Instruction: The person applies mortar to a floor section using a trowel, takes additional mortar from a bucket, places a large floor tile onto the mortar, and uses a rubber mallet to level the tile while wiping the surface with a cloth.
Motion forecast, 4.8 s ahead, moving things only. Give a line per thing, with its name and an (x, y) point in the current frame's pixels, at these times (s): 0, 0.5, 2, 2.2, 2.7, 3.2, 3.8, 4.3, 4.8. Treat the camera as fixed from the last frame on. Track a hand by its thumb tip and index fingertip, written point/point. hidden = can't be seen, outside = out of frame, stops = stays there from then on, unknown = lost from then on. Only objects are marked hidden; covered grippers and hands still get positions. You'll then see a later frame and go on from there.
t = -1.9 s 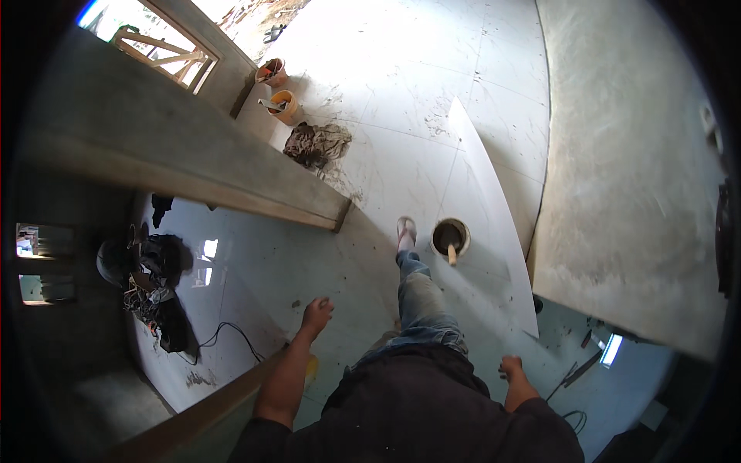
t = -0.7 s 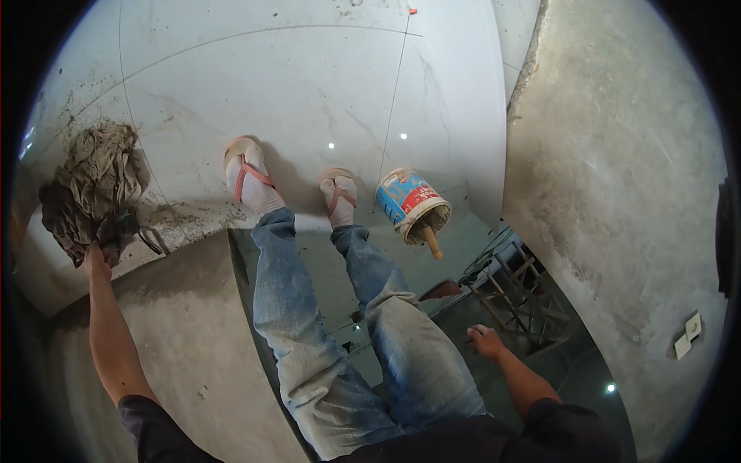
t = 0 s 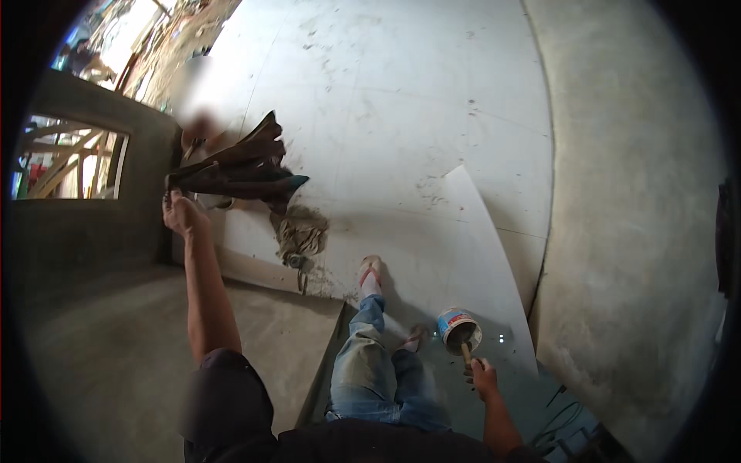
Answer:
dark brown cloth: (245, 168) (369, 417) outside outside outside outside outside outside outside
right hand: (476, 361)/(474, 361) (507, 376)/(512, 358) outside outside outside outside outside outside outside

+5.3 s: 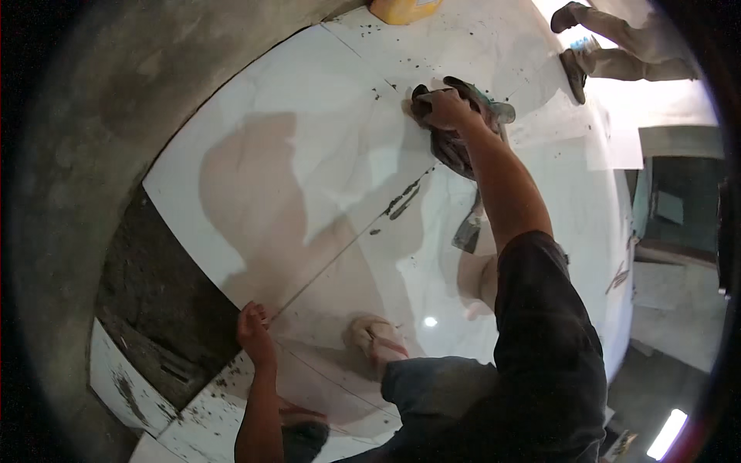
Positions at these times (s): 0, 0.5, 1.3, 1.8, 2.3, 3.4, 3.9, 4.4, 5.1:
dark brown cloth: (461, 125) (428, 208) (418, 244) (315, 331) (361, 345) (311, 400) stops
metal putty knife: (471, 222) (471, 222) (471, 222) (471, 222) (471, 222) (458, 177) (374, 243) (306, 307) (278, 335)
left hand: (254, 310)/(255, 303) (198, 297)/(194, 291) (210, 300)/(208, 294) (225, 304)/(225, 297) (351, 350)/(346, 335) (212, 318)/(214, 318) (223, 310)/(225, 309) (225, 320)/(228, 319) (212, 334)/(215, 330)
right hand: (430, 119)/(429, 94) (388, 214)/(395, 191) (385, 208)/(392, 193) (295, 379)/(284, 375) (409, 234)/(419, 224) (455, 181)/(471, 177) (359, 256)/(375, 245) (294, 333)/(299, 318) (270, 356)/(268, 344)

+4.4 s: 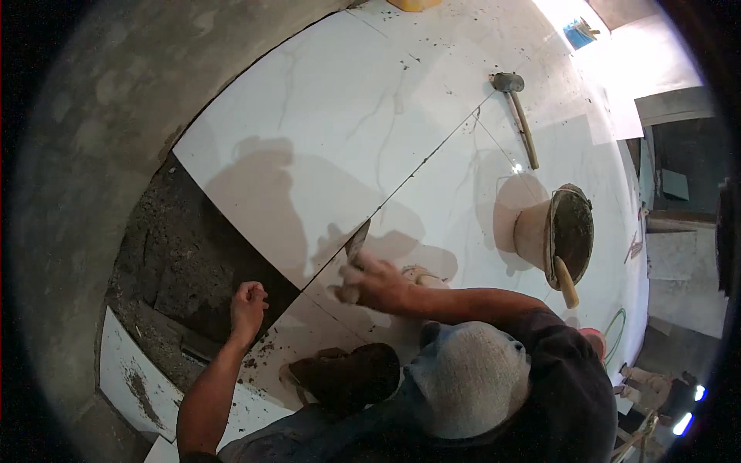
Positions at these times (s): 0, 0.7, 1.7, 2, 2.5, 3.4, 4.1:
dark brown cloth: (352, 376) (352, 376) (402, 320) (462, 229) (385, 216) (411, 114) (456, 62)
metal putty knife: (353, 257) (320, 292) (493, 247) stops
left hand: (259, 286)/(261, 287) (243, 304)/(246, 302) (385, 329)/(389, 315) (445, 217)/(443, 197) (213, 265)/(205, 266) (363, 189)/(340, 170) unknown
right hand: (341, 285)/(348, 266) (314, 316)/(312, 300) (454, 281)/(425, 263) (469, 206)/(459, 165) (383, 208)/(400, 180) (396, 148)/(400, 116) (430, 64)/(432, 50)

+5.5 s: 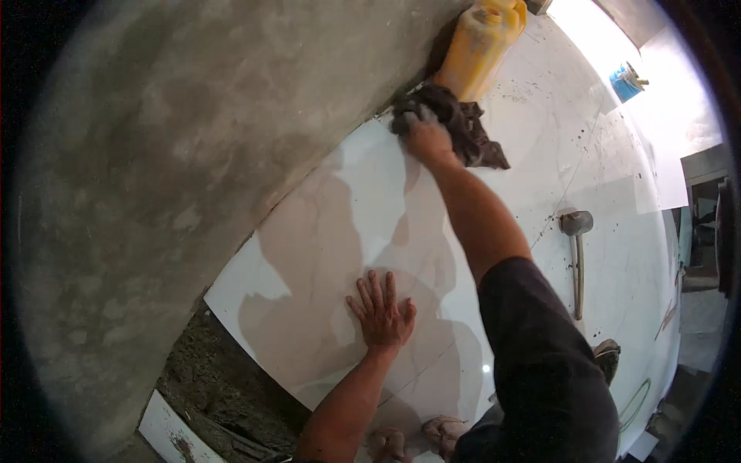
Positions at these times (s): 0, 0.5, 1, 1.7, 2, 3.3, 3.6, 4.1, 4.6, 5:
dark brown cloth: (456, 125) (496, 141) stops
rubber mallet with wooden handle: (578, 255) (578, 252) (528, 262) (411, 322) (416, 312) (416, 296) (429, 283) (422, 299) (413, 295) (414, 291)
right hand: (410, 135)/(411, 117) (577, 255)/(592, 252) (522, 283)/(517, 296) (424, 356)/(425, 353) (430, 349)/(429, 347) (429, 312)/(429, 321) (438, 303)/(436, 316) (431, 311)/(433, 321) (429, 302)/(434, 317) (432, 306)/(440, 316)

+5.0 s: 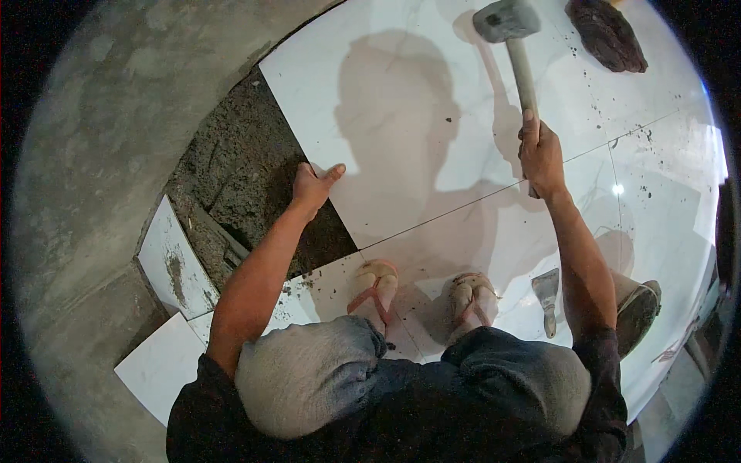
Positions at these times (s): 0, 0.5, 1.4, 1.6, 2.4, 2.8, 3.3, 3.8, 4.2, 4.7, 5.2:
rubber mallet with wooden handle: (520, 72) (525, 79) (542, 111) (550, 109) (484, 95) (596, 152) (623, 231) (611, 230) stops
metal putty knife: (546, 301) (546, 301) (546, 301) (546, 301) (546, 301) (546, 301) (546, 301) (543, 288) (501, 225) (465, 240) (430, 243)
left hand: (344, 170)/(322, 172) (341, 167)/(320, 172) (329, 162)/(306, 167) (329, 162)/(305, 166) (323, 164)/(304, 174) (332, 167)/(314, 178) (341, 200)/(331, 209) (344, 198)/(336, 201) (340, 189)/(336, 199) stops
right hand: (527, 114)/(525, 141) (525, 119)/(520, 148) (533, 143)/(519, 162) (532, 148)/(518, 167) (478, 152)/(476, 181) (564, 188)/(544, 198) (596, 248)/(584, 256) (527, 315)/(540, 311) (488, 247)/(489, 250) (437, 251)/(434, 257) (403, 258)/(410, 256)

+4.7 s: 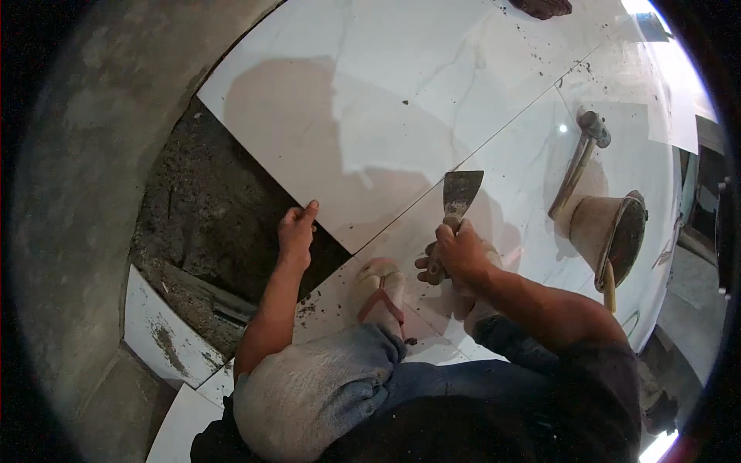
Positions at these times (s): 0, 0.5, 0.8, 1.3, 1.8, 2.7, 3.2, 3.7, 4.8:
metal putty knife: (455, 211) (420, 225) (368, 259) (375, 256) (398, 242) (425, 233) (355, 271) (407, 244) (540, 214)
left hand: (314, 202)/(311, 213) (315, 202)/(312, 214) (315, 204)/(310, 217) (314, 210)/(312, 217) (314, 209)/(311, 214) (322, 286)/(311, 274) (311, 309)/(301, 299) (318, 306)/(304, 294) (305, 297)/(304, 295)
right hand: (432, 230)/(430, 236) (399, 249)/(404, 245) (344, 297)/(350, 287) (364, 297)/(370, 289) (377, 271)/(381, 274) (419, 241)/(416, 244) (338, 316)/(343, 309) (402, 257)/(396, 269) (545, 246)/(552, 235)

